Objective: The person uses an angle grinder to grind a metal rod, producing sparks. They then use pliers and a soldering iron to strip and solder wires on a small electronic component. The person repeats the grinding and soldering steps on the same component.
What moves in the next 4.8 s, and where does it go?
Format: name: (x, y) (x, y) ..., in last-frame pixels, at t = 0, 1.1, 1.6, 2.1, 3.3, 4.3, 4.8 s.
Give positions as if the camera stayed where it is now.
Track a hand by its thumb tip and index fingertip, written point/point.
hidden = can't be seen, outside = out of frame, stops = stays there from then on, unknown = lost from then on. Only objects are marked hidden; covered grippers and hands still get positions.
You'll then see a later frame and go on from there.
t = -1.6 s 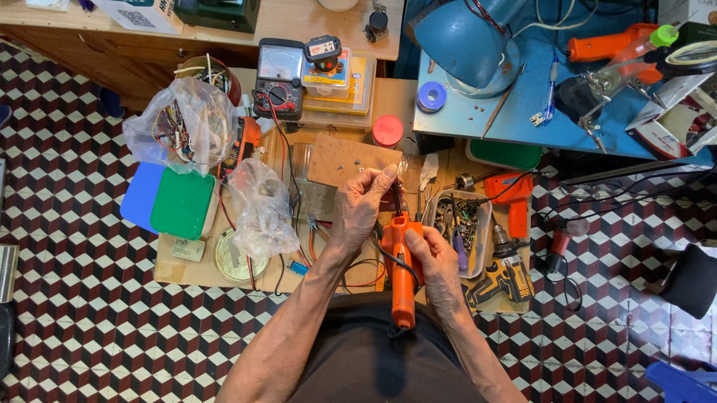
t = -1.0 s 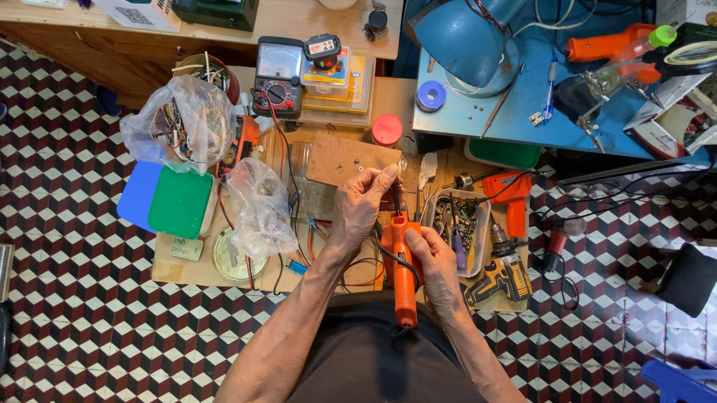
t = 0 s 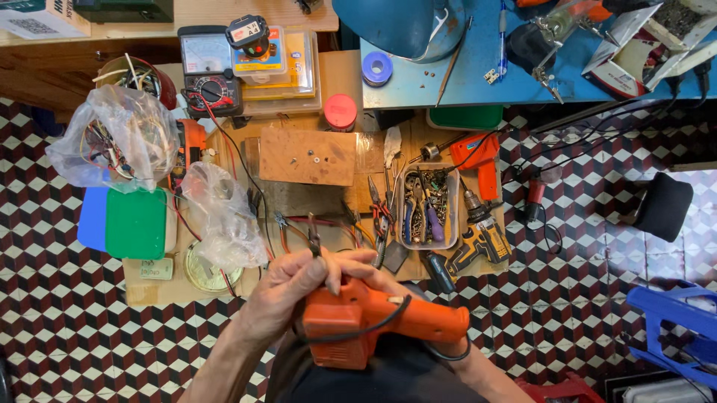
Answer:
orange soldering gun with black cord wrapped around it: (356, 319) (329, 306) (319, 338) (346, 310) (355, 280) (354, 287) (358, 289)
purple-handled screwdriver: (431, 213) (385, 249) (396, 243) (408, 237) (424, 234) (427, 235) (432, 234)
left hand: (315, 261)/(329, 291) (319, 237)/(334, 262) (309, 270)/(344, 267) (348, 240)/(356, 251) (355, 223)/(366, 218) (357, 228)/(369, 225) (361, 230)/(372, 226)
right hand: (368, 288)/(338, 305) (397, 270)/(396, 264) (359, 285)/(344, 274) (407, 243)/(402, 243) (449, 249)/(438, 241) (454, 242)/(444, 243) (445, 248)/(453, 234)

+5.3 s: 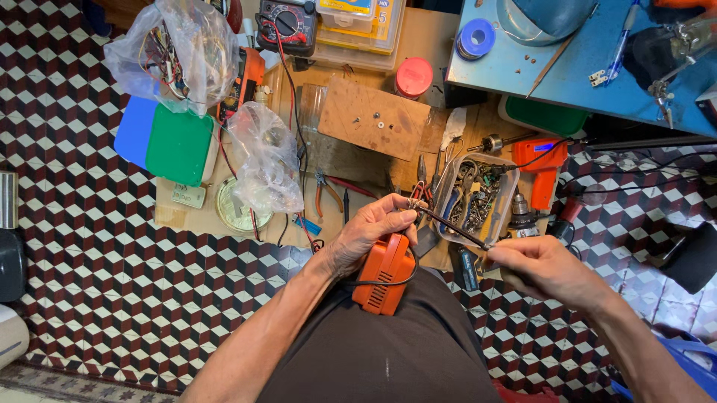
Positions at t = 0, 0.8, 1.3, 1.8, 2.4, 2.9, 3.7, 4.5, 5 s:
orange soldering gun with black cord wrapped around it: (384, 273) (385, 271) (385, 276) (383, 277) (384, 281) (384, 280) (384, 278) (372, 271) (357, 204)
purple-handled screwdriver: (476, 241) (477, 232) (477, 231) (471, 224) (482, 232) (478, 230) (533, 226) (515, 212) (499, 166)
left hand: (409, 213)/(417, 212) (407, 212)/(416, 209) (408, 217)/(417, 212) (402, 217)/(413, 210) (400, 221)/(412, 214) (398, 221)/(410, 214) (397, 219)/(409, 217) (369, 211)/(375, 206) (341, 169)/(333, 171)
right hand: (498, 253)/(494, 265) (482, 246)/(489, 232) (481, 244)/(483, 244) (501, 244)/(485, 217) (490, 245)/(503, 233) (483, 242)/(498, 232) (444, 225)/(430, 198) (419, 212)/(420, 201) (467, 174)/(469, 173)

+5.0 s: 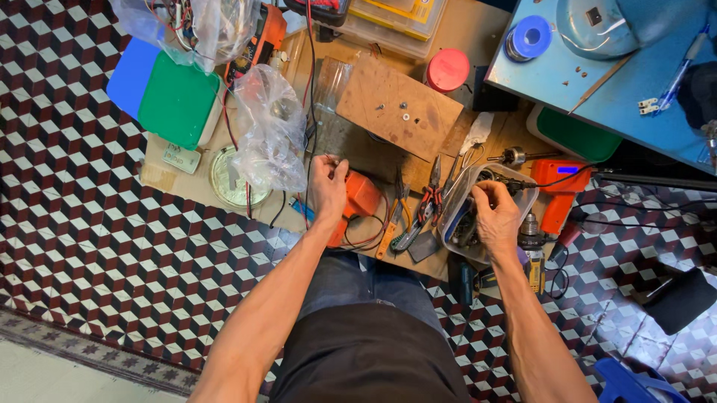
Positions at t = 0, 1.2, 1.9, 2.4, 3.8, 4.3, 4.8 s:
purple-handled screwdriver: (510, 186) (543, 204) stops
orange-handled pliers: (323, 181) (323, 181) (330, 173) (311, 170) (462, 182) (472, 167) (464, 178)
small metal screw: hidden hidden hidden hidden (469, 141) (483, 133) (472, 147)
left hand: (344, 161)/(335, 162) (381, 213)/(390, 200) (252, 177)/(261, 173) (226, 204)/(238, 199) (458, 146)/(460, 132) (478, 142)/(476, 103) (463, 155)/(460, 121)
right hand: (476, 189)/(477, 187) (409, 215)/(404, 215) (340, 165)/(342, 176) (311, 159)/(321, 155) (459, 184)/(433, 194) (474, 168)/(443, 175) (463, 180)/(438, 194)

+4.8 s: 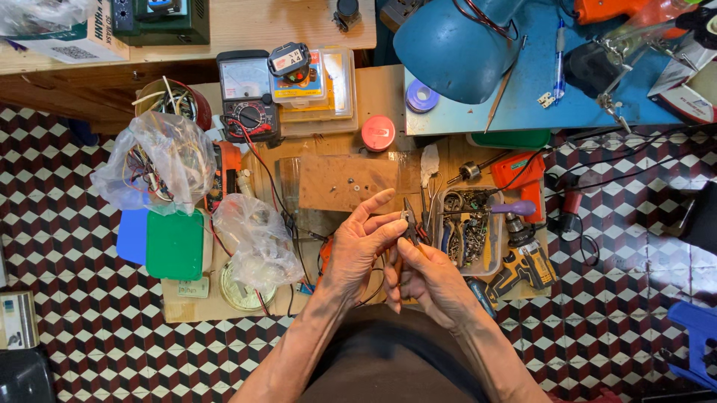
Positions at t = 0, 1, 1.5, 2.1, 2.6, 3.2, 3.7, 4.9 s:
orange-handled pliers: (408, 241) outside (662, 365) (586, 256) (560, 230) outside outside (618, 401)
red angle grinder: (571, 201) (571, 201) (571, 201) (571, 201) (570, 203) outside outside outside
left hand: (397, 226)/(390, 194) outside (663, 349)/(647, 356) (590, 261)/(580, 260) (563, 235)/(559, 240) outside outside (614, 400)/(606, 396)
right hand: (405, 244)/(394, 260) outside (649, 388)/(651, 365) (604, 221)/(602, 227) (564, 200)/(560, 199) outside outside outside/(716, 396)

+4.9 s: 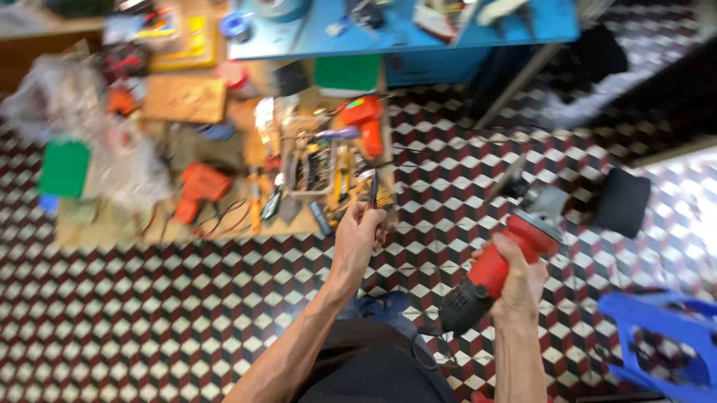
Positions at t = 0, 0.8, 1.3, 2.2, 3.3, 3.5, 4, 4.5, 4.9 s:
orange-handled pliers: (371, 201) (194, 128) (196, 125) (178, 175) (190, 201) (192, 201) (192, 189) stops
red angle grinder: (504, 257) (269, 171) (209, 168) (165, 213) (169, 240) (169, 241) (163, 232) stops
left hand: (379, 211)/(379, 215) (182, 128)/(199, 139) (188, 115)/(201, 135) (168, 169)/(171, 186) (181, 193)/(186, 206) (181, 193)/(186, 206) (179, 183)/(187, 195) stops
right hand: (499, 240)/(505, 234) (266, 154)/(279, 158) (219, 149)/(232, 162) (177, 197)/(190, 205) (185, 226)/(200, 231) (186, 227)/(200, 231) (183, 220)/(189, 223) (184, 219)/(192, 222) (183, 222)/(195, 225)

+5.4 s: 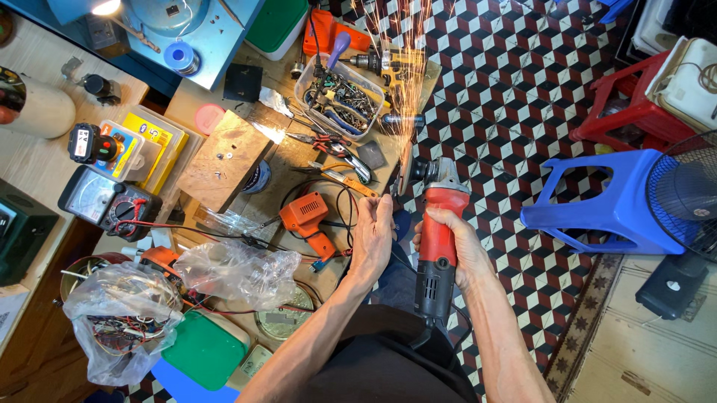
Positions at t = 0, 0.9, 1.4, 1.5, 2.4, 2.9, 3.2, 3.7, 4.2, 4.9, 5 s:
orange-handled pliers: (391, 191) (391, 186) (391, 185) (392, 185) (391, 184) (392, 184) (392, 185) (393, 187) (396, 239) (487, 194) (514, 164)
red angle grinder: (438, 235) (436, 236) (435, 236) (436, 236) (436, 236) (436, 237) (437, 238) (438, 238) (457, 211) (544, 128) (571, 101)
left hand: (384, 198)/(386, 209) (385, 194)/(386, 202) (384, 192)/(386, 204) (384, 192)/(386, 204) (385, 191)/(386, 199) (386, 192)/(386, 200) (386, 193)/(387, 201) (387, 194)/(387, 203) (418, 251)/(402, 238) (524, 201)/(493, 177) (548, 169)/(518, 151)
right hand: (433, 209)/(422, 222) (432, 210)/(422, 218) (431, 211)/(422, 220) (431, 210)/(421, 220) (431, 212)/(423, 219) (431, 213)/(422, 222) (431, 213)/(422, 222) (434, 213)/(424, 221) (456, 183)/(445, 192) (554, 97)/(537, 108) (583, 70)/(565, 81)

